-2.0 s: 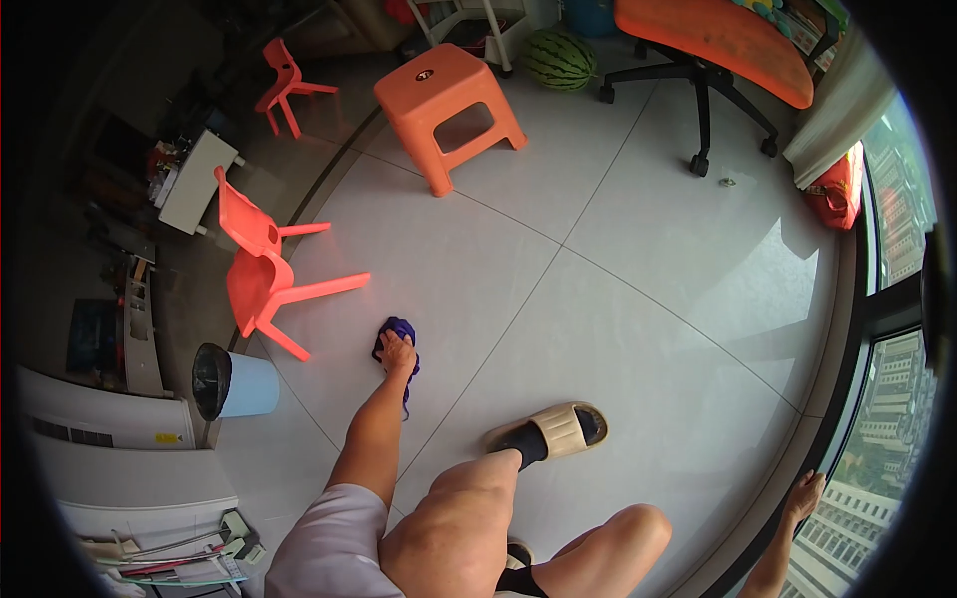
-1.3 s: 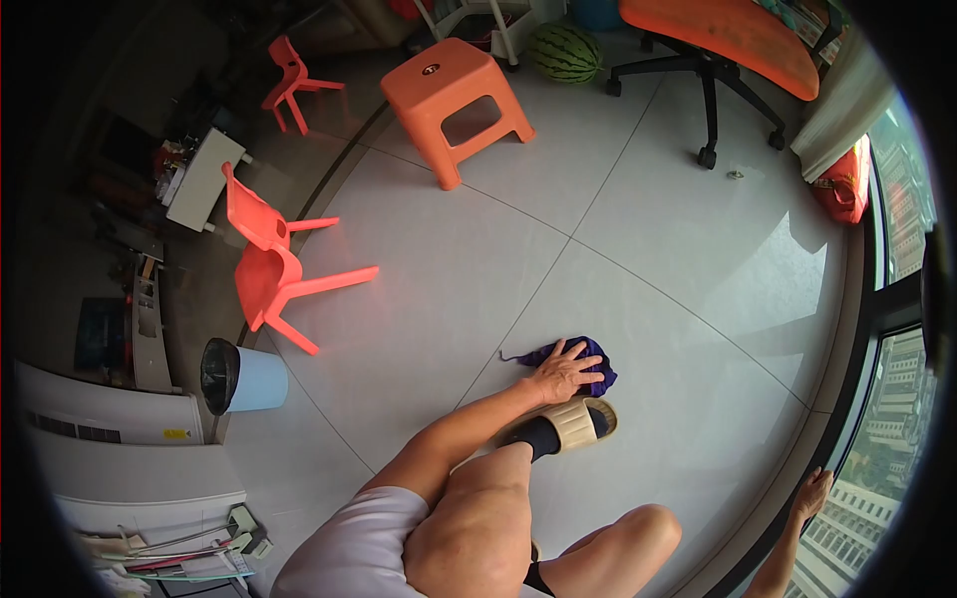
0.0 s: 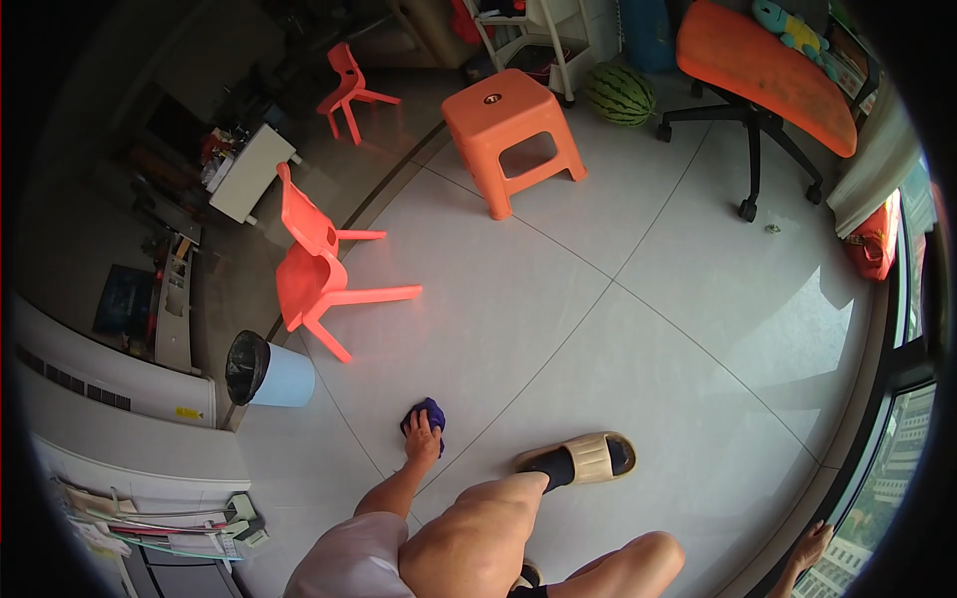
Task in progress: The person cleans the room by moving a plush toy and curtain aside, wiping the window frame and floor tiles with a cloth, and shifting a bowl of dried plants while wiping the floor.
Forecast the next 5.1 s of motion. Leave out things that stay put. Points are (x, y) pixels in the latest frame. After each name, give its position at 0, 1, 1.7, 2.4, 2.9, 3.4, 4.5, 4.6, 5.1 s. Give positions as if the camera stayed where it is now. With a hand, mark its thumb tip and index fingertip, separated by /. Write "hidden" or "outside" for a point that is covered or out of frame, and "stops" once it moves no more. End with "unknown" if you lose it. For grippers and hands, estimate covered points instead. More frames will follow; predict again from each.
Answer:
purple cleaning cloth: (425, 420) (490, 290) (513, 320) (512, 318) (431, 425) hidden (429, 427) stops
left hand: (439, 427)/(421, 409) (504, 304)/(497, 278) (531, 343)/(525, 311) (535, 335)/(531, 307) (453, 438)/(439, 416) unknown
right hand: (825, 520)/(822, 532) (806, 538)/(816, 531) (809, 534)/(816, 531) (811, 539)/(818, 535) (818, 530)/(825, 526) stops

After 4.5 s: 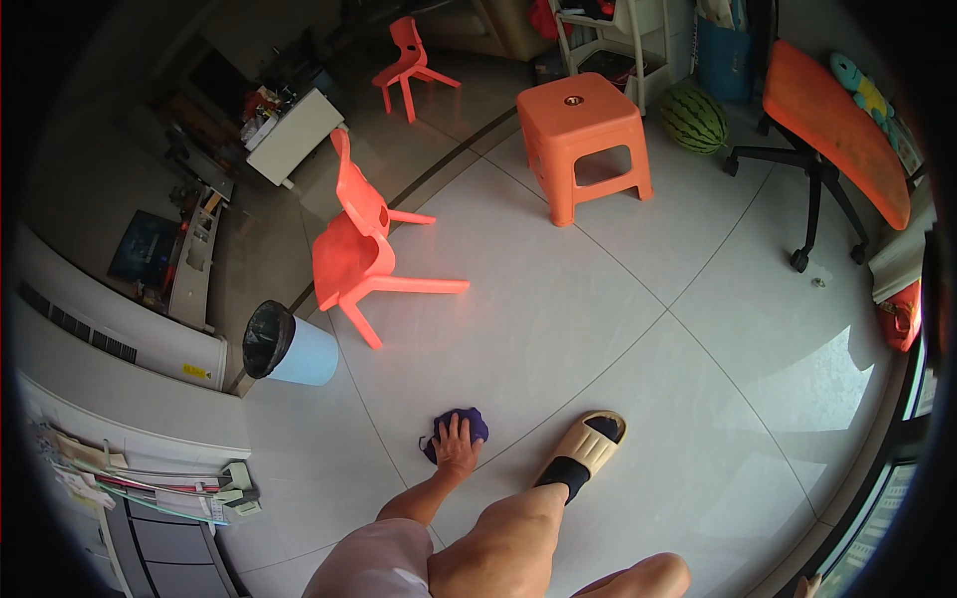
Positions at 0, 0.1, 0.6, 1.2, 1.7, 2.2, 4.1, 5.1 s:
purple cleaning cloth: (458, 431) (458, 430) (458, 429) (422, 488) (399, 510) hidden (389, 497) (316, 395)
right hand: (806, 575)/(809, 573) (805, 576)/(808, 574) (803, 577)/(803, 577) (814, 558)/(817, 557) (820, 539)/(822, 538) (825, 526)/(827, 524) (822, 501)/(822, 500) (795, 342)/(797, 361)

